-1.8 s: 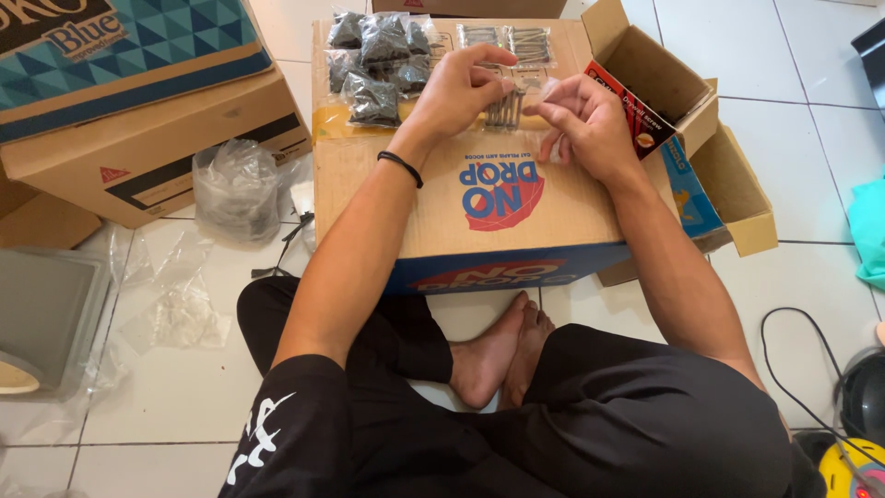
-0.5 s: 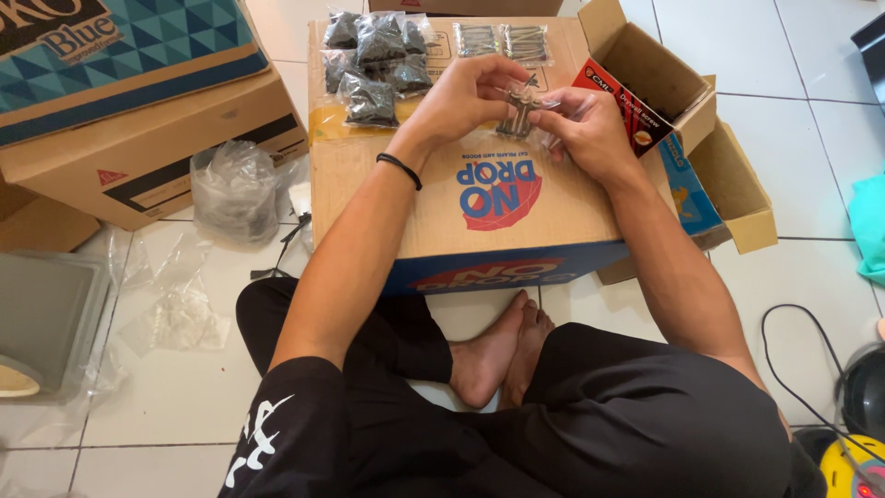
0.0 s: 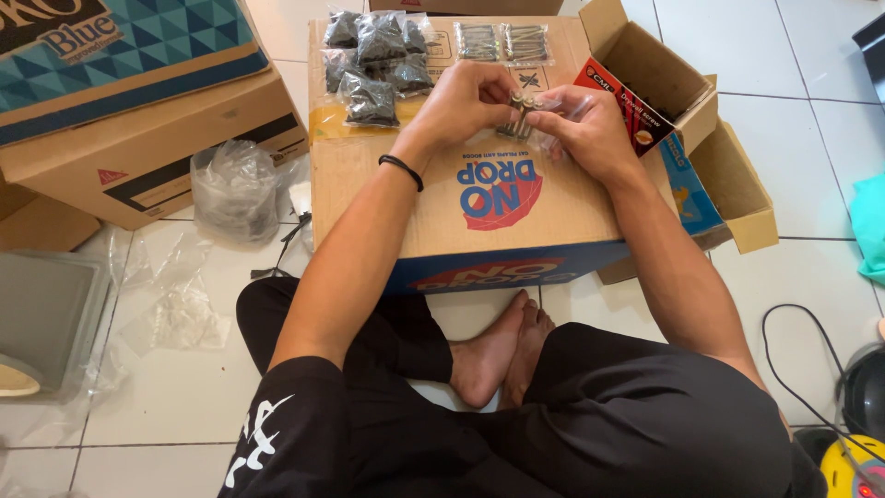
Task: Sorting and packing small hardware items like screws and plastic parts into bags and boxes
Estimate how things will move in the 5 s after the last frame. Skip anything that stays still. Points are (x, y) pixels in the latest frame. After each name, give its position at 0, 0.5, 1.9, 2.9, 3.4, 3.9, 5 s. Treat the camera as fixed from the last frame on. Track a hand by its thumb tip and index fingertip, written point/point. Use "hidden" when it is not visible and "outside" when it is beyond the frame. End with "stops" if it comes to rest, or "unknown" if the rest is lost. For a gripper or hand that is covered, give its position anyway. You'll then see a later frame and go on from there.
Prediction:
bunch of metal screws: (521, 107) (522, 105) (530, 106) (540, 106) (528, 105) (520, 104) (504, 94)
small clear plastic bag: (567, 111) (565, 116) (557, 119) (558, 125) (559, 127) (557, 122) (544, 127)
left hand: (517, 118)/(517, 106) (518, 126)/(516, 106) (517, 113)/(515, 109) (534, 106)/(523, 105) (542, 120)/(524, 101) (515, 114)/(517, 100) (509, 107)/(505, 101)
right hand: (527, 118)/(527, 108) (529, 111)/(532, 110) (524, 129)/(530, 102) (529, 117)/(534, 102) (531, 117)/(536, 108) (527, 123)/(531, 115) (541, 105)/(534, 106)

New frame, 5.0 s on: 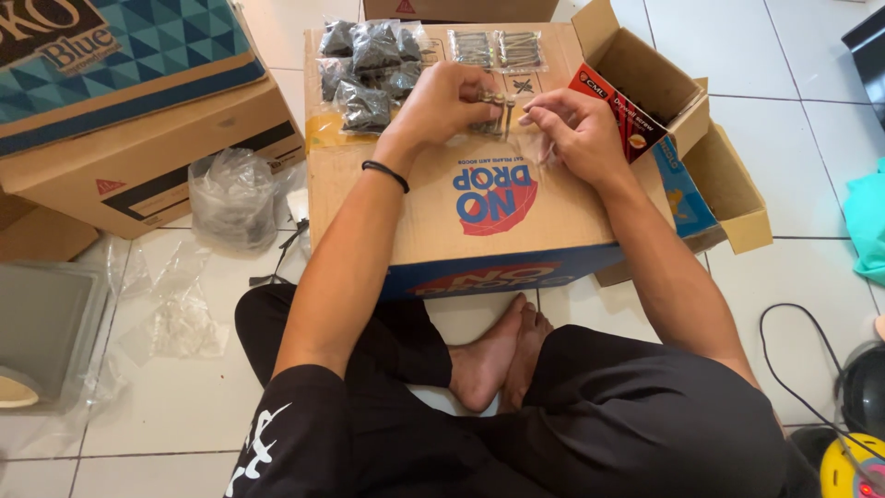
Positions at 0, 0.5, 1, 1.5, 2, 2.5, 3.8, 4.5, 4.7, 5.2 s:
bunch of metal screws: (496, 101) (491, 115) (491, 117) (488, 126) (485, 122) (472, 109) stops
small clear plastic bag: (536, 133) (523, 139) (524, 154) (529, 150) (529, 148) (545, 132) (547, 138) hidden hidden hidden
left hand: (501, 113)/(497, 107) (490, 124)/(494, 112) (503, 140)/(503, 124) (508, 145)/(500, 130) (504, 136)/(500, 128) (494, 124)/(490, 117) (494, 125)/(485, 129) stops
right hand: (533, 111)/(526, 112) (511, 147)/(512, 116) (510, 145)/(510, 136) (510, 144)/(513, 132) (510, 142)/(517, 127) (521, 120)/(531, 104) (529, 122)/(529, 124) (721, 156)/(712, 175) (680, 178)/(680, 169) (685, 187)/(675, 183)

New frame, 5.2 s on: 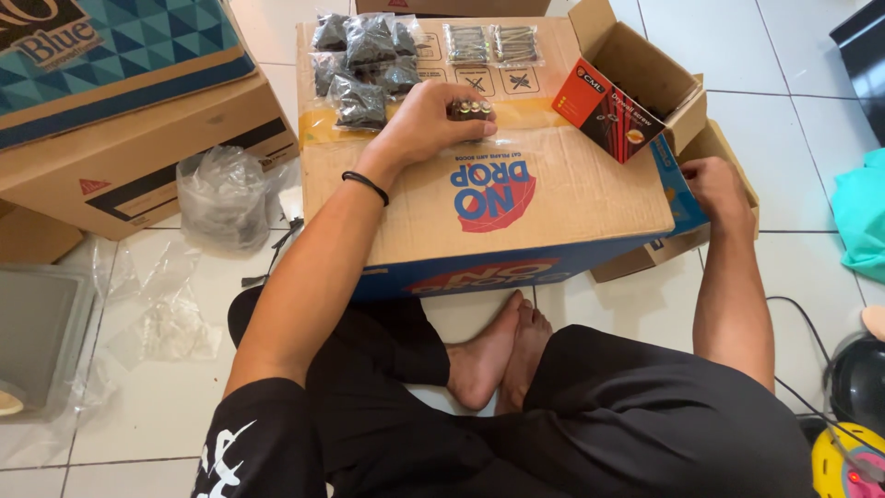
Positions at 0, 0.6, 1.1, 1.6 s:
single long metal screw: hidden (757, 119) (571, 137) (513, 137)
right hand: (683, 183)/(672, 180) (788, 119)/(787, 124) (592, 131)/(589, 130) (533, 129)/(537, 128)

